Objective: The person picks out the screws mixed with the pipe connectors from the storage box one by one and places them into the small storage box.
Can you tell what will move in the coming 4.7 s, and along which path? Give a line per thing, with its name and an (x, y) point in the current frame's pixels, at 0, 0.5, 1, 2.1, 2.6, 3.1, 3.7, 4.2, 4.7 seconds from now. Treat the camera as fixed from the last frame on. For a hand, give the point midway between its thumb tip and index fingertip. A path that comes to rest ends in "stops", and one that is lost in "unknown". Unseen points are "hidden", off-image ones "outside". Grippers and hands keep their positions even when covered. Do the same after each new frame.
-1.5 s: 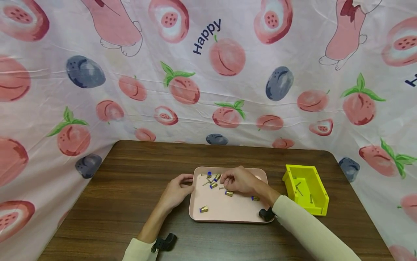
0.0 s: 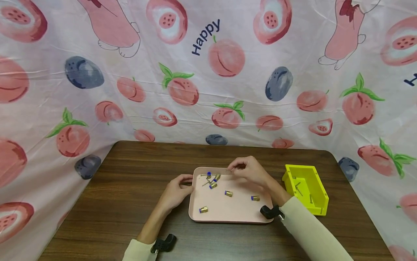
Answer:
small metal screw: (229, 171) (238, 168) (255, 164) (303, 164) (306, 174) (295, 177) stops
right hand: (223, 170) (233, 166) (248, 163) (296, 162) (299, 168) (297, 164) (282, 156) (263, 157) (248, 157)

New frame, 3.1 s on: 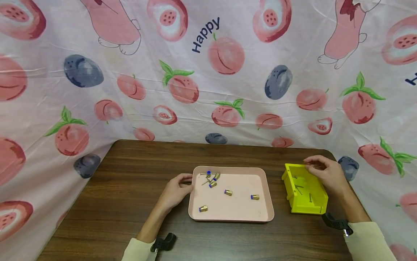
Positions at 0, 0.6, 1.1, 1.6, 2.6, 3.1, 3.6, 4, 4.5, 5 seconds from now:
right hand: (297, 163) (281, 155) (263, 156) (248, 156) (222, 156) (211, 162) (206, 172) (205, 176) (203, 178) (204, 180)

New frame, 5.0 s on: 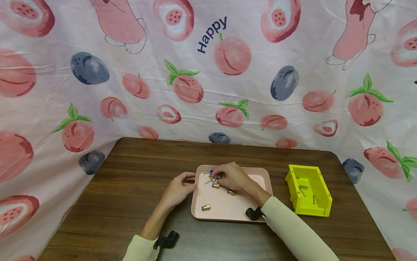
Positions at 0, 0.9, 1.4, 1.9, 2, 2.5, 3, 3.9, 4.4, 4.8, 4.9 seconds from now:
small metal screw: hidden (214, 180) (216, 179) (224, 171) (226, 171) (235, 169) (247, 167) (275, 161) (294, 163) (305, 169) (306, 170)
right hand: (207, 179) (208, 180) (210, 178) (218, 171) (220, 171) (230, 170) (241, 165) (269, 160) (287, 161) (300, 166) (301, 168)

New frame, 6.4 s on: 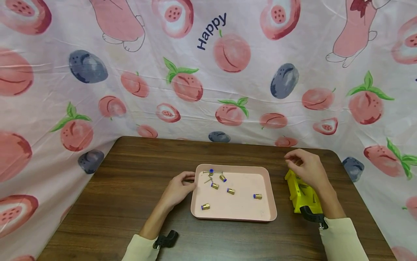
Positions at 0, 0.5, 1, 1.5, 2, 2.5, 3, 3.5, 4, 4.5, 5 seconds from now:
small metal screw: (211, 179) (211, 179) (211, 179) (211, 179) (211, 179) (211, 179) (211, 179) (211, 178) (210, 179) (210, 178) (216, 171)
right hand: (278, 159) (258, 160) (243, 160) (230, 162) (220, 164) (208, 170) (204, 175) (203, 178) (202, 179) (204, 178) (211, 170)

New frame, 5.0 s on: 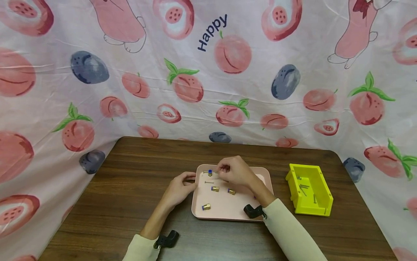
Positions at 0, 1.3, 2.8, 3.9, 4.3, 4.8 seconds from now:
small metal screw: (217, 172) (252, 160) (310, 165) hidden hidden hidden
right hand: (212, 171) (246, 161) (302, 164) (299, 159) (289, 156) (270, 156)

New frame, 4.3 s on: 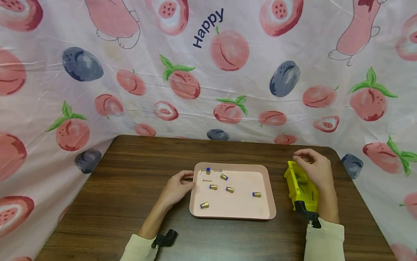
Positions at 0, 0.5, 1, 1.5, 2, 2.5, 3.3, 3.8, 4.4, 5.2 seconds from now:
small metal screw: (207, 181) (207, 181) (207, 181) (207, 181) (207, 181) (207, 181) (207, 181) (206, 181) (206, 182) (211, 173)
right hand: (287, 155) (267, 154) (247, 158) (228, 164) (217, 163) (205, 168) (202, 177) (202, 179) (202, 178) (207, 172)

